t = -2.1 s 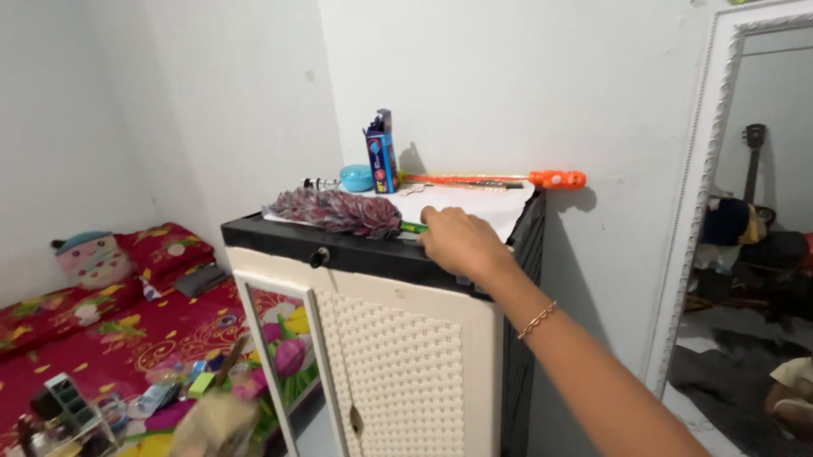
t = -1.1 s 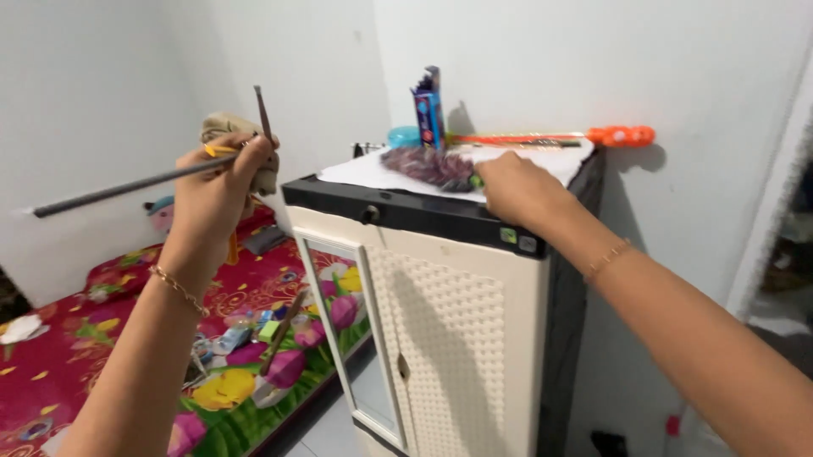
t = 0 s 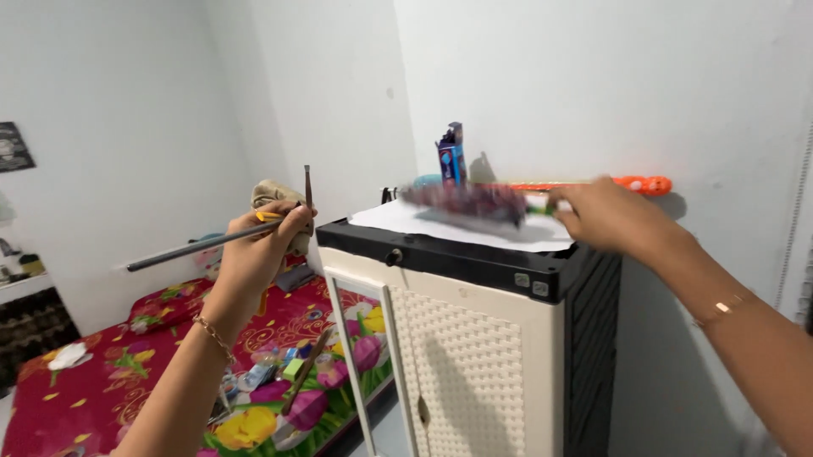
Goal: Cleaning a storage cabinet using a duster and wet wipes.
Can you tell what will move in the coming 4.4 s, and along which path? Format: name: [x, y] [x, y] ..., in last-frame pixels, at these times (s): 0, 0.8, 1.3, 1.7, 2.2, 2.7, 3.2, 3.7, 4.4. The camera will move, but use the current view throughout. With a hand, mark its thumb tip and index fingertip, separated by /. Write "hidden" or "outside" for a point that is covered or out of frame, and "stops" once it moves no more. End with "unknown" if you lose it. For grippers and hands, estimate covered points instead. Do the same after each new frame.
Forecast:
red-grey duster with green handle: [476, 202] [496, 236] [444, 175] [365, 238] [388, 184] [438, 206] [466, 205] [473, 204] [466, 209]
pair of beige socks: [280, 209] [373, 179] [301, 192] [249, 202] [222, 228] [274, 222] [396, 185] [418, 189] [410, 188]
black straw in clear wrapper: [201, 245] [297, 210] [205, 238] [141, 255] [118, 280] [216, 256] [420, 202] [422, 212] [423, 223]
yellow razor: [267, 217] [368, 183] [288, 197] [230, 211] [202, 238] [263, 230] [405, 195] [407, 201] [409, 208]
thin brown makeup brush: [307, 188] [399, 155] [323, 163] [269, 179] [247, 208] [299, 210] hidden hidden hidden
left hand: [306, 209]/[311, 210] [398, 177]/[404, 187] [324, 185]/[331, 192] [269, 201]/[276, 204] [246, 230]/[254, 250] [296, 230]/[306, 231] [411, 206]/[409, 207] [417, 218]/[424, 215] [409, 215]/[415, 205]
right hand: [557, 217]/[548, 213] [658, 258]/[628, 245] [557, 210]/[547, 193] [457, 241]/[448, 241] [463, 207]/[455, 196] [497, 225]/[493, 221] [513, 226]/[514, 221] [532, 231]/[518, 230] [490, 206]/[497, 200]

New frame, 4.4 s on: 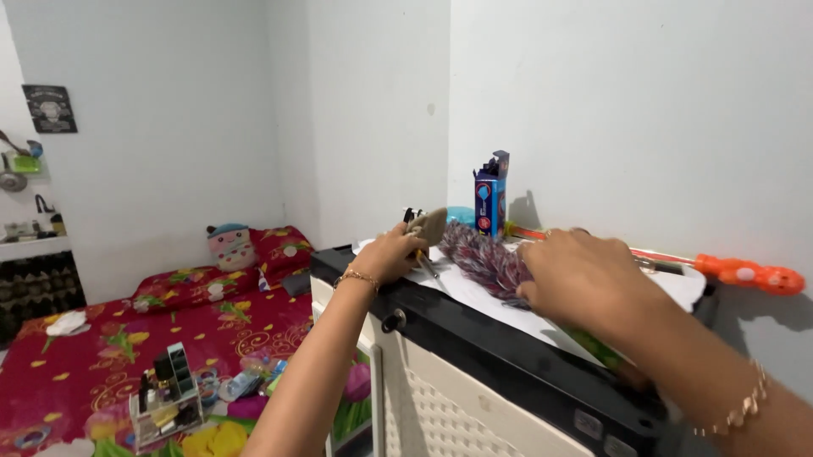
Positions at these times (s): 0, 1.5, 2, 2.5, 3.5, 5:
pair of beige socks: [426, 228] [392, 250] [385, 234] [383, 227] [391, 198] [410, 182]
black straw in clear wrapper: [434, 275] [399, 161] [376, 172] [397, 135] [410, 173] [449, 100]
yellow razor: [419, 255] [380, 216] [335, 219] [359, 186] [421, 262] [421, 262]
black star hair clip: hidden [408, 239] hidden hidden [379, 259] [379, 259]
left hand: [419, 263]/[429, 250] [409, 244]/[411, 247] [396, 236]/[399, 233] [378, 249]/[404, 223] [401, 202]/[405, 181] [387, 198]/[375, 153]
right hand: [529, 286]/[539, 276] [389, 183]/[397, 198] [371, 213]/[385, 200] [403, 172]/[415, 172] [398, 219]/[420, 212] [417, 105]/[434, 116]

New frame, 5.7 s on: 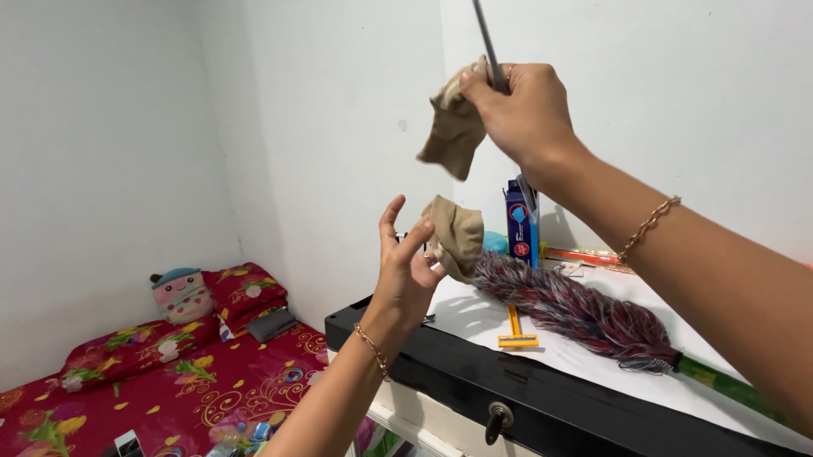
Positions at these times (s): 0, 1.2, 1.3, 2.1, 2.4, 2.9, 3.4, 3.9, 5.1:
pair of beige socks: [455, 184] [418, 227] [422, 208] [434, 221] [415, 219] [405, 232] [446, 289] [441, 284] [441, 284]
black straw in clear wrapper: [489, 48] [388, 137] [414, 97] [414, 124] [374, 149] [389, 206] [460, 294] [448, 307] [325, 151]
yellow razor: [516, 330] [516, 330] [516, 330] [516, 330] [516, 330] [516, 330] [515, 338] [523, 333] [425, 217]
left hand: [432, 225]/[404, 196] [386, 182]/[366, 174] [376, 175]/[352, 161] [439, 217]/[395, 156] [416, 210]/[422, 212] [408, 217]/[420, 217] [445, 272]/[439, 267] [421, 285]/[405, 307] [354, 252]/[335, 236]
right hand: [461, 76]/[466, 104] [410, 193]/[415, 180] [444, 160]/[440, 154] [427, 164]/[448, 146] [409, 193]/[429, 159] [406, 241]/[418, 233] [507, 345]/[509, 333] [515, 348]/[513, 341] [404, 183]/[399, 185]

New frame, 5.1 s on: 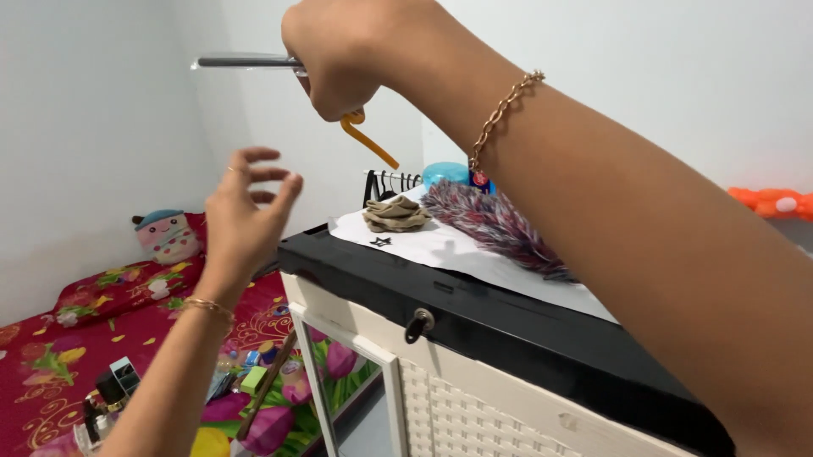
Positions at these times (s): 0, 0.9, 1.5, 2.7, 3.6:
black straw in clear wrapper: [252, 61] outside [141, 347] [137, 375] [142, 381]
yellow razor: [365, 137] outside [106, 378] [120, 393] [120, 398]
left hand: [299, 178]/[280, 161] outside outside [81, 393]/[87, 386] [125, 397]/[128, 397]
right hand: [345, 100]/[340, 104] outside/[4, 230] [115, 376]/[119, 374] [119, 390]/[123, 387] [132, 378]/[126, 386]

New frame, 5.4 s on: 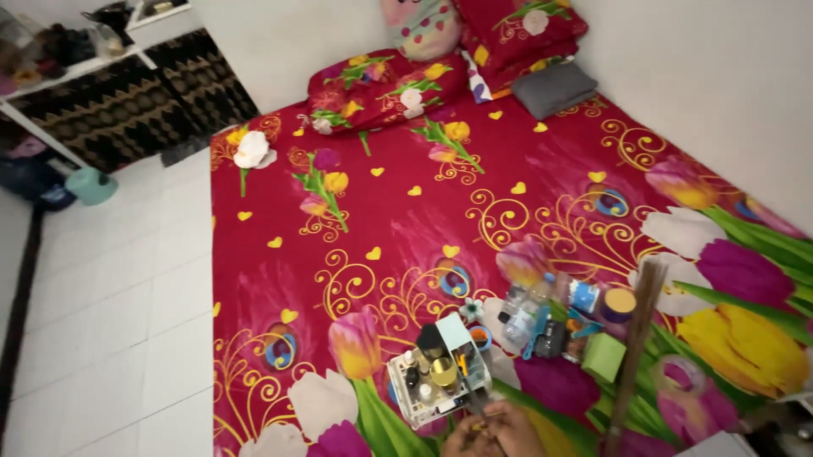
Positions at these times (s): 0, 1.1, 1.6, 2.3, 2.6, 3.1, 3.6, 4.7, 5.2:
left hand: [487, 430]/[486, 418] [427, 383]/[424, 371] [421, 354]/[423, 345] [450, 365]/[440, 342] [494, 366]/[475, 326] [578, 409]/[595, 386] [605, 449]/outside outside/[741, 453] outside
right hand: [491, 425]/[483, 413] [439, 367]/[436, 370] [438, 370]/[438, 354] [506, 395]/[503, 370] [526, 395]/[531, 367] [598, 429]/[603, 398] outside/[635, 456] outside outside

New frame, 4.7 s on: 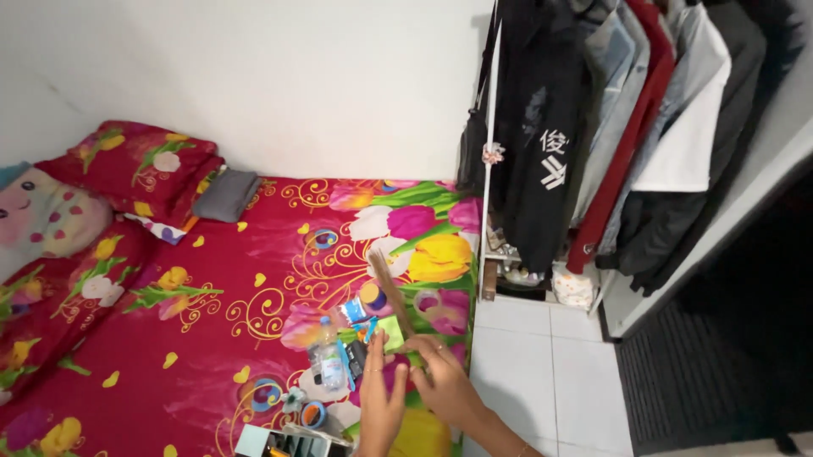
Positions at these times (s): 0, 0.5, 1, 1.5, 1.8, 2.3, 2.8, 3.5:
left hand: [402, 364]/[381, 331] [492, 438]/[452, 397] outside unknown
right hand: [417, 364]/[403, 348] [548, 407]/[524, 396] outside unknown

